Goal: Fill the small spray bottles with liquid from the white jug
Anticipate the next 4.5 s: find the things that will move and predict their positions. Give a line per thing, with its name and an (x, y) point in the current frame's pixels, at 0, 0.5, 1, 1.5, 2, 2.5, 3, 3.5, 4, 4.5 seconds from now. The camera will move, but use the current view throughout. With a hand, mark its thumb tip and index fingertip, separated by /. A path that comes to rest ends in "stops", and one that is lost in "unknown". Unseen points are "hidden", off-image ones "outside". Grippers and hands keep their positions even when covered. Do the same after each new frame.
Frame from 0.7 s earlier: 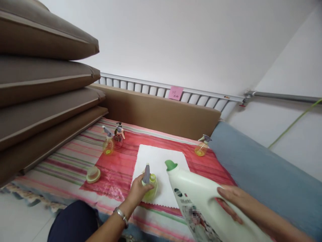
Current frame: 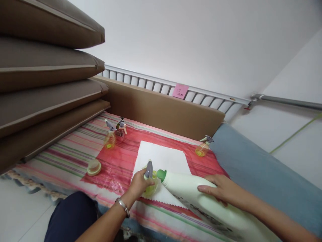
right hand: (198, 185)/(206, 193) (195, 181)/(204, 187) stops

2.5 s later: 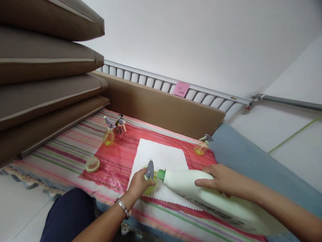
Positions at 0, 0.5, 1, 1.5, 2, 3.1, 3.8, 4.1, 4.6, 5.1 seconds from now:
white jug with green spout: (211, 196) (213, 196) (213, 197) (213, 196) (213, 196) (213, 194) (213, 198) (213, 191) (185, 157) (179, 155)
right hand: (196, 181)/(206, 185) (196, 181)/(205, 185) (196, 181)/(207, 186) (197, 181)/(206, 185) (196, 181)/(206, 185) (197, 180)/(207, 185) (199, 184)/(206, 190) (211, 173)/(223, 188) (194, 160)/(191, 168) (195, 169)/(195, 164)

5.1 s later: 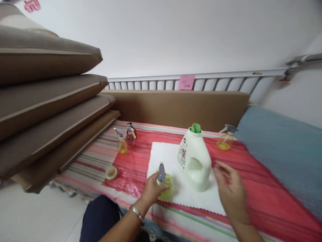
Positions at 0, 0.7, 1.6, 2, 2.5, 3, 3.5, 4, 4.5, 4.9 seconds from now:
grey and green spray head: (162, 173) (161, 176) (194, 170) (169, 171) (170, 171) (177, 173) (173, 173) (172, 174) (172, 175) (170, 176)
right hand: (211, 169)/(211, 163) (164, 174)/(160, 172) (202, 174)/(205, 174) (172, 175)/(175, 173) (171, 174)/(174, 175) (176, 174)/(179, 177) (173, 176)/(176, 179) (172, 178)/(175, 180) (173, 179)/(176, 181) (171, 180)/(175, 181)

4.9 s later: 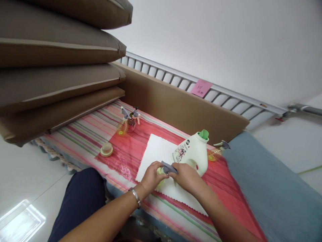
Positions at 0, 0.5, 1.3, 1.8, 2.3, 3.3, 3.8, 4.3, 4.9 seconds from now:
right hand: (170, 173)/(172, 175) (170, 170)/(165, 167) stops

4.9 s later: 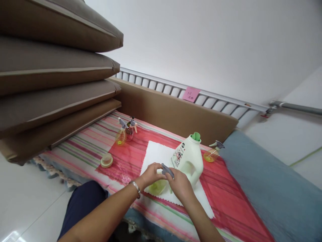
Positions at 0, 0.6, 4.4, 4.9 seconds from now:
yellow translucent spray bottle: (158, 184) (158, 187) (219, 166) (219, 166)
grey and green spray head: (168, 171) (167, 172) (225, 157) (225, 157)
left hand: (168, 180)/(167, 173) (167, 180)/(166, 170) (150, 185)/(157, 176) (153, 167)/(154, 164)

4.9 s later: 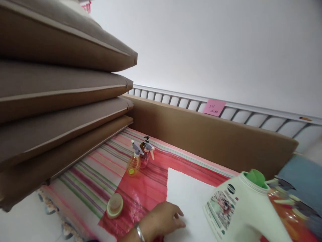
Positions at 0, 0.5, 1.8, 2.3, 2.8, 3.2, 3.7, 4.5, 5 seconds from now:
yellow translucent spray bottle: (133, 165) (134, 165) (190, 228) (191, 224) (185, 211) (179, 202) (190, 217) (180, 223) (176, 215)
grey and green spray head: (136, 148) (135, 146) (187, 189) (198, 197) (191, 188) (188, 182) (188, 178) (179, 183) (179, 183)
left hand: (186, 228)/(185, 217) (181, 230)/(185, 219) (193, 235)/(186, 201) (193, 236)/(185, 201) (187, 221)/(178, 193) (183, 211)/(173, 188) (188, 232)/(182, 200) (180, 232)/(186, 203) (188, 203)/(191, 198)

